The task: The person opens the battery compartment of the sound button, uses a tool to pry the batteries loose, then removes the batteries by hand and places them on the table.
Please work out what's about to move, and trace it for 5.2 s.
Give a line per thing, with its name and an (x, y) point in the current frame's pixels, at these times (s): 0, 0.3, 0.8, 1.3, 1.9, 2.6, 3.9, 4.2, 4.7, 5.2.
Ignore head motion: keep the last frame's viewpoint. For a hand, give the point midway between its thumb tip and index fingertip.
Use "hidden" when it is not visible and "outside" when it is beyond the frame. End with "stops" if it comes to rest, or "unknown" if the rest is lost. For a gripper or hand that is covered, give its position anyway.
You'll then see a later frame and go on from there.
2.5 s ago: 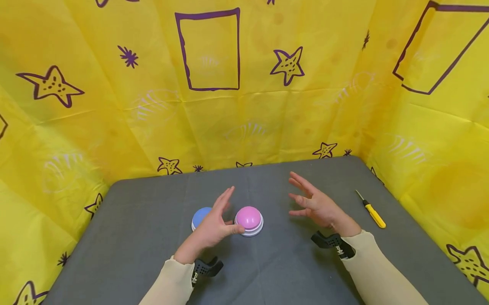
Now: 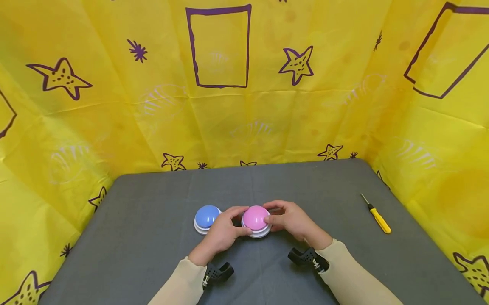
pink sound button with white base: (256, 221) (257, 219) (260, 220) (262, 220) (259, 220) (258, 219) (264, 222) (265, 218) (260, 224) (260, 229)
small white battery cover: hidden hidden hidden hidden hidden hidden (268, 220) (269, 218) (263, 225) (262, 232)
right hand: (260, 216) (261, 214) (263, 216) (266, 217) (262, 219) (263, 221) (267, 223) (268, 220) (264, 226) (265, 232)

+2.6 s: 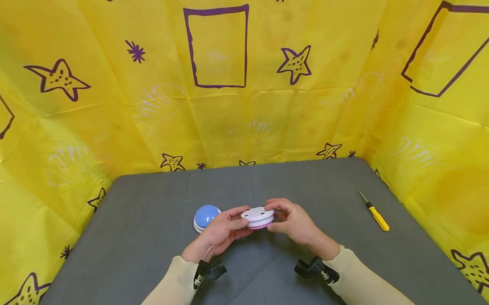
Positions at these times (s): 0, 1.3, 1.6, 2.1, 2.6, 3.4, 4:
pink sound button with white base: (258, 219) (263, 221) (264, 217) (259, 223) (259, 228) (258, 239) (259, 243)
small white battery cover: hidden (267, 220) (268, 218) (262, 225) (261, 232) (259, 243) (260, 247)
left hand: (246, 216) (249, 217) (251, 218) (247, 222) (248, 228) (250, 242) (251, 246)
right hand: (263, 220) (266, 222) (267, 219) (264, 225) (264, 231) (261, 241) (263, 246)

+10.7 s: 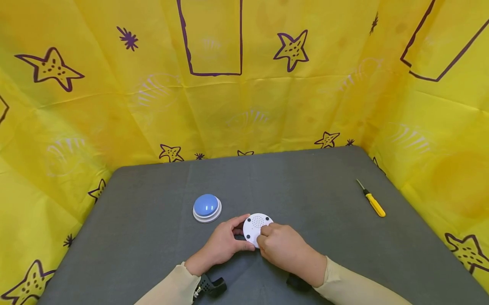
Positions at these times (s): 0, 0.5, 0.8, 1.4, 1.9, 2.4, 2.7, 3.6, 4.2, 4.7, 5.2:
small white battery cover: (254, 236) (255, 237) (255, 237) (256, 236) (255, 235) (256, 235) (257, 234) (256, 231) (256, 228) (257, 226) (263, 214)
right hand: (262, 249) (263, 248) (262, 249) (262, 248) (263, 245) (263, 242) (261, 242) (257, 239) (255, 237) (258, 231) (266, 214)

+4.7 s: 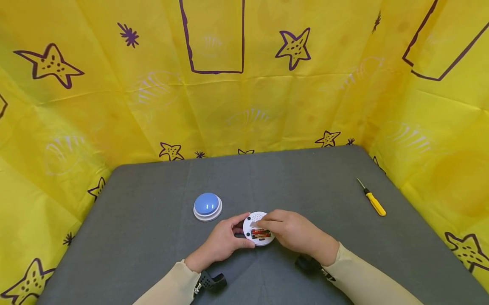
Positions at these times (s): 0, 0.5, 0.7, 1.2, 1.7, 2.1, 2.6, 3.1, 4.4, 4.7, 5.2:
small white battery cover: (258, 225) (264, 213) (273, 202) (308, 178) (317, 168) (317, 168) (315, 169) (311, 169) (295, 172) stops
right hand: (260, 229) (267, 213) (275, 203) (309, 177) (320, 168) (320, 168) (318, 169) (313, 169) (297, 170) (299, 171) (309, 173)

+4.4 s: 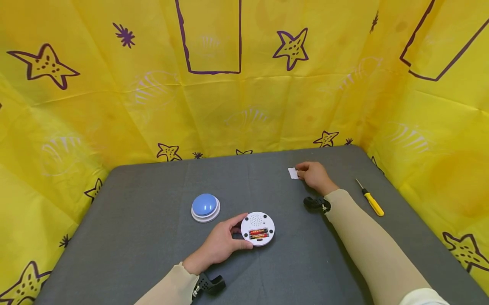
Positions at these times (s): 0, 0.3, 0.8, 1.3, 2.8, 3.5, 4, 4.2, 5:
yellow-handled screwdriver: (371, 200) (371, 200) (371, 200) (371, 200) (371, 200) (370, 199) (373, 199) (375, 197) (354, 182)
right hand: (295, 171) (297, 171) (307, 174) (338, 176) (372, 197) (367, 201) (371, 201) (374, 199) (353, 184)

